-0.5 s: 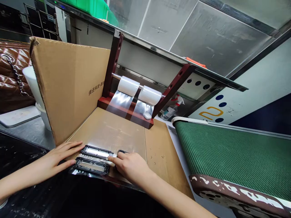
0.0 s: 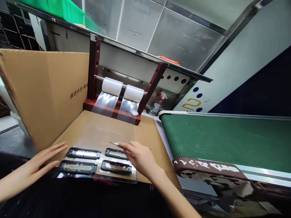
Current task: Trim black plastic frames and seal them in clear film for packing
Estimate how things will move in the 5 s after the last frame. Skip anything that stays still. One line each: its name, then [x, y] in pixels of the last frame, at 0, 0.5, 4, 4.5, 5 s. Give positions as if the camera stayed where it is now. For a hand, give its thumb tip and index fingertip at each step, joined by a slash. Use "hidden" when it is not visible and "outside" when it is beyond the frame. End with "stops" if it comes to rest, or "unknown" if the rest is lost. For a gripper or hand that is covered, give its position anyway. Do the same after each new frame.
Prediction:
white craft knife: [116, 144] [156, 163] stops
black plastic frame: [116, 167] [116, 168] outside hidden hidden
right hand: [124, 152]/[117, 149] [129, 177]/[128, 160] outside outside [94, 175]/[94, 162]

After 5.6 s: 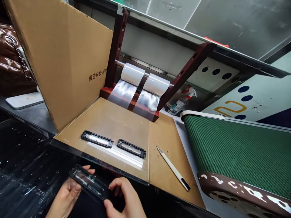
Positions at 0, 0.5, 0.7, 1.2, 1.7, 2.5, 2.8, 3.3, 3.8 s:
black plastic frame: [89, 183] [93, 190] [92, 189] [95, 195] [97, 198] [110, 194] [113, 198] [100, 212] [94, 211]
left hand: [80, 180]/[84, 168] [77, 180]/[85, 166] [88, 187]/[95, 173] [94, 193]/[98, 179] [98, 199]/[102, 187] [94, 188]/[92, 196] [95, 189]/[92, 174] outside/[98, 187] outside/[95, 193]
right hand: [110, 204]/[111, 191] [115, 214]/[116, 200] [111, 214]/[115, 201] outside/[107, 189] [103, 216]/[112, 191] [120, 204]/[120, 193] [121, 213]/[127, 197] outside/[117, 204] outside/[106, 205]

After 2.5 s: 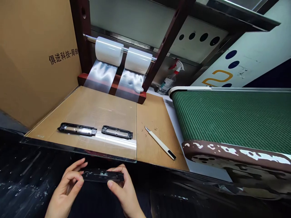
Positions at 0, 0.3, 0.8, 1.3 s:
black plastic frame: [103, 176] [104, 179] [95, 192] [92, 192]
left hand: [82, 175]/[81, 182] [82, 176]/[79, 163] [74, 207]/[89, 173] [82, 204]/[88, 178]
right hand: [109, 183]/[111, 174] [108, 191]/[115, 176] [104, 197]/[108, 183] [97, 197]/[99, 186]

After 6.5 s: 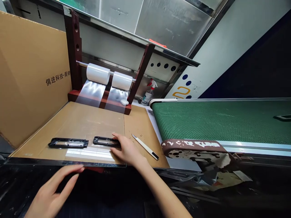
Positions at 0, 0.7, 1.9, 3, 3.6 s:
black plastic frame: [107, 142] [106, 140] [102, 157] hidden [113, 158]
black plastic frame: [68, 144] [68, 144] [69, 143] [56, 139] [44, 157]
left hand: [79, 175]/[84, 164] [101, 138]/[99, 128] [64, 157]/[69, 140] [58, 141]/[63, 131] [43, 159]/[53, 145]
right hand: [112, 149]/[112, 135] [112, 143]/[112, 131] [101, 163]/[98, 147] [81, 142]/[79, 130] [76, 160]/[71, 145]

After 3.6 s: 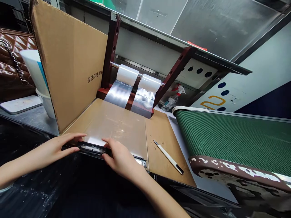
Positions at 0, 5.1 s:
black plastic frame: [91, 148] [95, 154]
left hand: [79, 147]/[84, 135] [123, 154]/[131, 143]
right hand: [105, 155]/[101, 139] [185, 175]/[191, 164]

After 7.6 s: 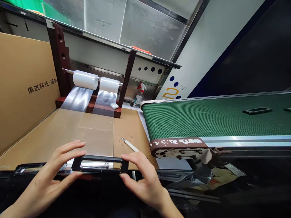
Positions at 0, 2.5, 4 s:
black plastic frame: [257, 111] [257, 111] outside
right hand: [124, 172]/[122, 158] outside outside

